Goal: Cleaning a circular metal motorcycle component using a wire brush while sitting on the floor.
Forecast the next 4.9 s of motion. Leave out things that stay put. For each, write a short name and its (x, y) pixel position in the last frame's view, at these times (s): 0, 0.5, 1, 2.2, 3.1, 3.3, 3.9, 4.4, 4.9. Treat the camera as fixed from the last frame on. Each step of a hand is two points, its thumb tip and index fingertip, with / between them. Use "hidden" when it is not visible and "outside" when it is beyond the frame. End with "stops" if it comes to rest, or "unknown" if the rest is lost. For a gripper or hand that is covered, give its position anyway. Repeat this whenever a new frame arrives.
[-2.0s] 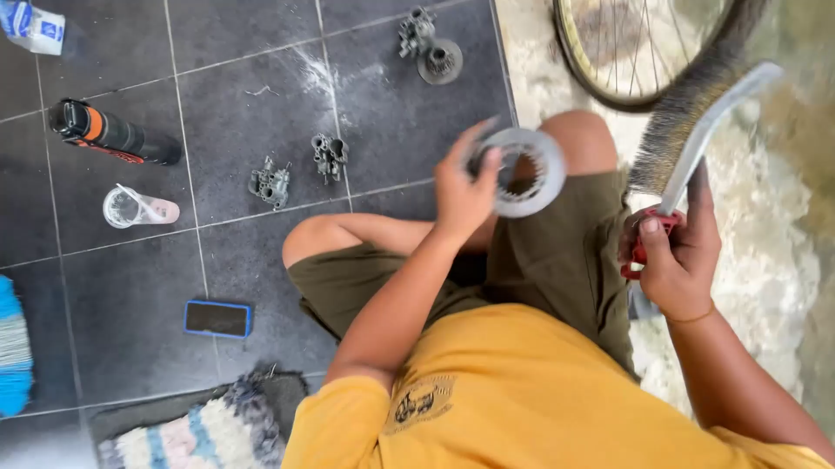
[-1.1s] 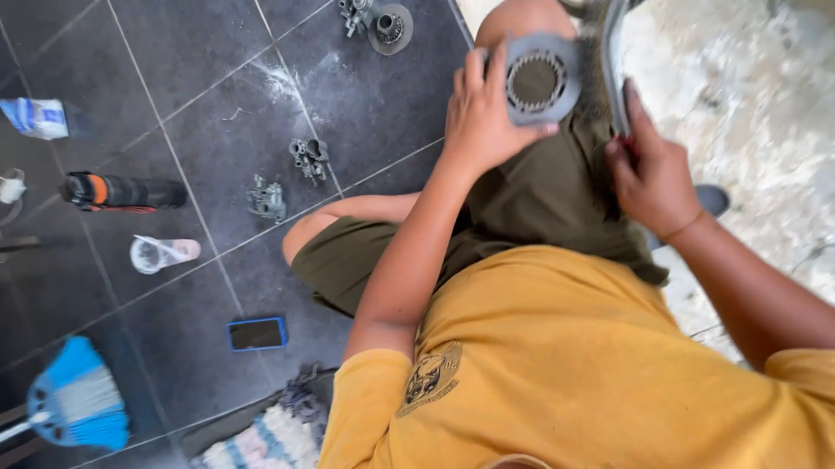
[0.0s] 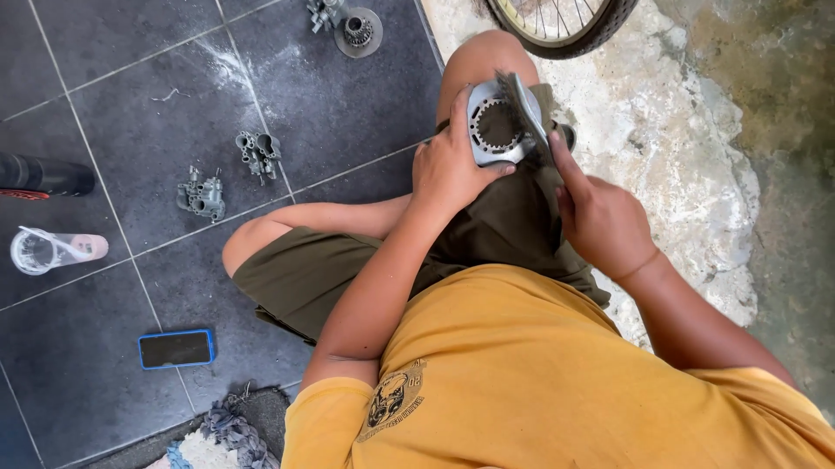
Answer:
toothed metal clutch ring: (498, 125) (491, 131) (508, 141) stops
wire brush with red handle: (536, 132) (598, 82) (568, 134) (555, 155) (551, 141) (547, 149) (543, 138) (548, 143) (552, 144)
left hand: (508, 163)/(466, 88) (497, 184)/(459, 96) (499, 185)/(485, 95) (506, 185)/(479, 105) stops
right hand: (565, 192)/(552, 134) (604, 149)/(618, 81) (580, 195)/(585, 136) (568, 207)/(569, 152) (567, 198)/(566, 141) (562, 207)/(561, 153) (561, 195)/(560, 138) (562, 202)/(564, 148) (564, 203)/(570, 145)

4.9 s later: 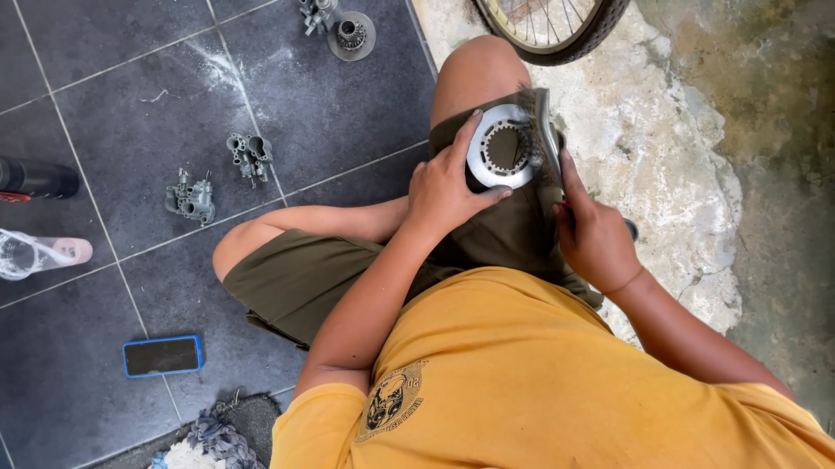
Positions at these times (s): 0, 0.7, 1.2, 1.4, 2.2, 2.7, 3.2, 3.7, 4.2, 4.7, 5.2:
wire brush with red handle: (548, 151) (550, 109) (544, 124) (531, 131) (533, 141) (539, 135) (551, 152) (551, 161) (546, 145) (550, 124) (543, 110)
right hand: (560, 209)/(566, 152) (556, 167)/(565, 109) (553, 179)/(560, 122) (543, 188)/(544, 134) (551, 195)/(553, 138) (550, 193)/(557, 134) (562, 208)/(568, 150) (559, 215)/(567, 157) (555, 202)/(559, 145) (559, 184)/(568, 125) (556, 170)/(561, 112)

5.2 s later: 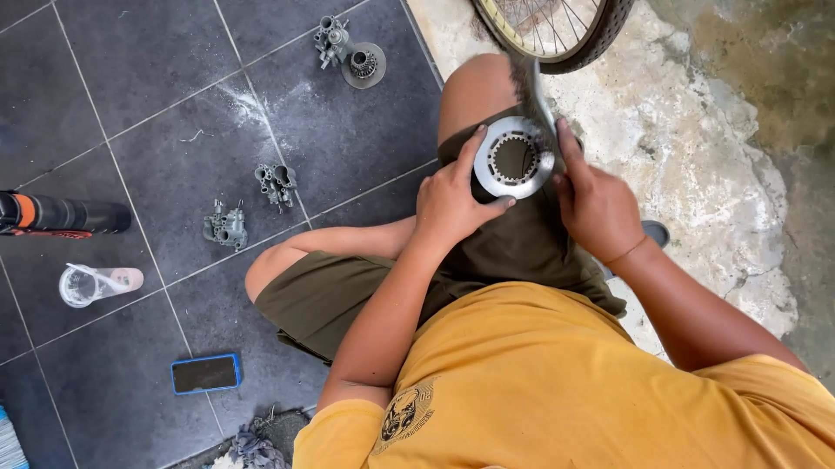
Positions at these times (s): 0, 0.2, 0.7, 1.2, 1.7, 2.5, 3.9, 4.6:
toothed metal clutch ring: (514, 158) (513, 157) (514, 158) (514, 157) (518, 163) (495, 163) (500, 170) (510, 173)
wire brush with red handle: (544, 120) (528, 173) (536, 175) (539, 158) (553, 130) (570, 147) (533, 174) (536, 123)
left hand: (510, 201)/(484, 128) (510, 200)/(481, 129) (512, 202)/(482, 129) (512, 201)/(482, 128) (513, 206)/(475, 138) (456, 160)/(462, 152) (478, 178)/(470, 146) (490, 181)/(486, 139)
right hand: (562, 177)/(562, 120) (555, 224)/(547, 172) (559, 227)/(554, 175) (564, 215)/(558, 156) (569, 194)/(573, 131) (587, 204)/(586, 151) (555, 225)/(549, 176) (554, 180)/(556, 127)

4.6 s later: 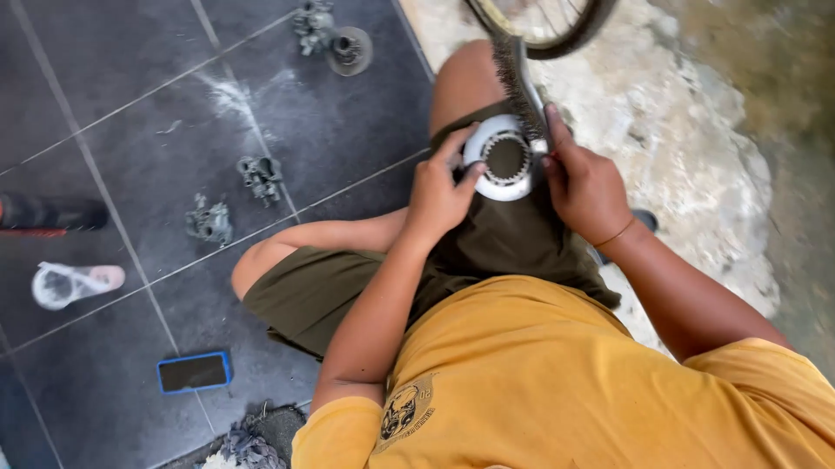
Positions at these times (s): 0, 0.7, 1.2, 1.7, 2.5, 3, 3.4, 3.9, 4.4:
wire brush with red handle: (530, 104) (461, 114) (490, 96) (491, 93) (486, 82) (480, 110) (485, 92) (470, 102) (500, 73)
left hand: (483, 167)/(478, 123) (473, 166)/(460, 146) (480, 175)/(476, 184) (483, 172)/(476, 181) (485, 173)/(473, 181) (483, 171)/(473, 180) (483, 173)/(473, 180) (485, 173)/(475, 187) (479, 176)/(468, 186)
right hand: (549, 163)/(550, 107) (499, 157)/(475, 114) (521, 151)/(503, 102) (519, 147)/(507, 94) (517, 138)/(504, 82) (511, 158)/(491, 115) (512, 148)/(498, 98) (495, 152)/(478, 104) (525, 132)/(513, 78)

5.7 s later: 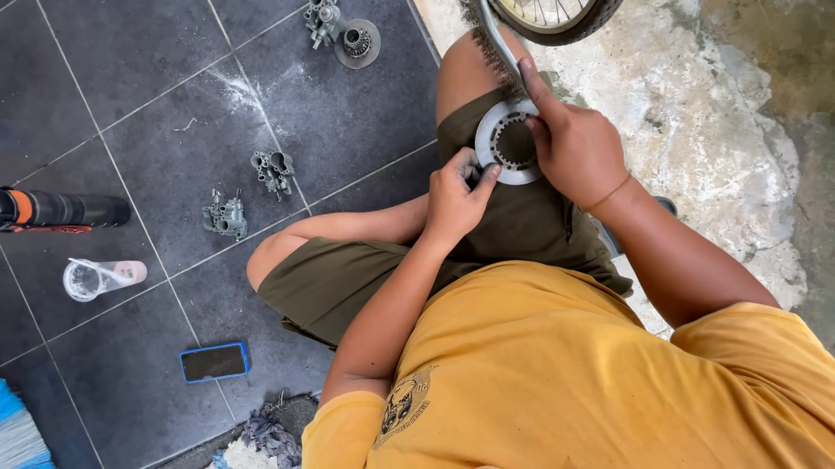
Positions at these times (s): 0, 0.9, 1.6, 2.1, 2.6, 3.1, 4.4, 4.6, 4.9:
toothed metal clutch ring: (514, 142) (520, 148) (520, 150) (519, 165) (520, 145) (524, 147) (515, 154) stops
wire brush with red handle: (508, 63) (477, 125) (504, 72) (499, 105) (485, 119) (477, 120) (509, 89) (504, 94) (498, 92)
left hand: (494, 167)/(481, 175) (490, 159)/(483, 179) (496, 165)/(492, 174) (490, 171)/(487, 192) (487, 164)/(485, 184) (489, 164)/(488, 185) (486, 166)/(485, 190) (487, 168)/(486, 187) (500, 179)/(498, 194)
right hand: (534, 122)/(522, 61) (518, 173)/(494, 125) (539, 134)/(525, 74) (531, 162)/(515, 110) (517, 167)/(500, 120) (513, 170)/(490, 121) (537, 147)/(525, 88) (535, 151)/(519, 95) (536, 148)/(519, 94)

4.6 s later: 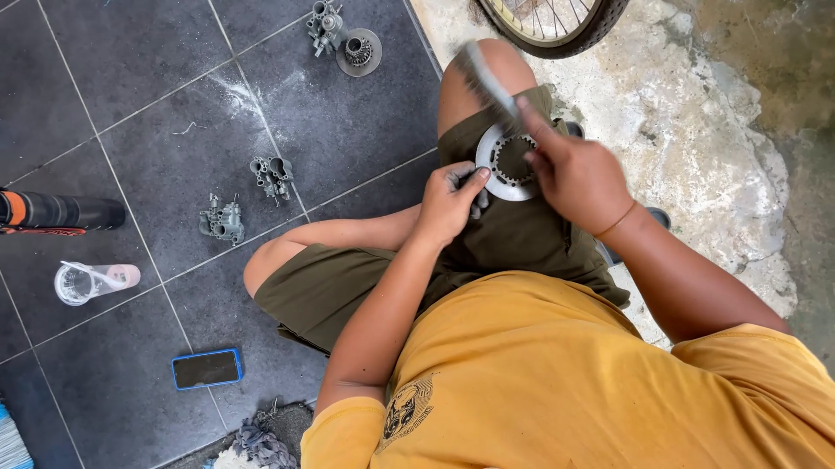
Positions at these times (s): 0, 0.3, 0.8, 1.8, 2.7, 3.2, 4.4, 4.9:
wire brush with red handle: (504, 99) (498, 97) (494, 115) (509, 98) (495, 111) (501, 106) (518, 113) (526, 122)
left hand: (485, 172)/(484, 192) (498, 183)/(495, 199) (505, 182)/(499, 189) (492, 181)/(492, 184) (491, 176)/(489, 191) (494, 169)/(492, 187) (495, 191)/(496, 207) (490, 163)/(479, 170)
right hand: (534, 157)/(519, 100) (534, 154)/(519, 99) (530, 165)/(509, 119) (541, 155)/(524, 100) (531, 168)/(515, 116) (536, 159)/(521, 108) (550, 167)/(533, 118) (560, 176)/(548, 122)

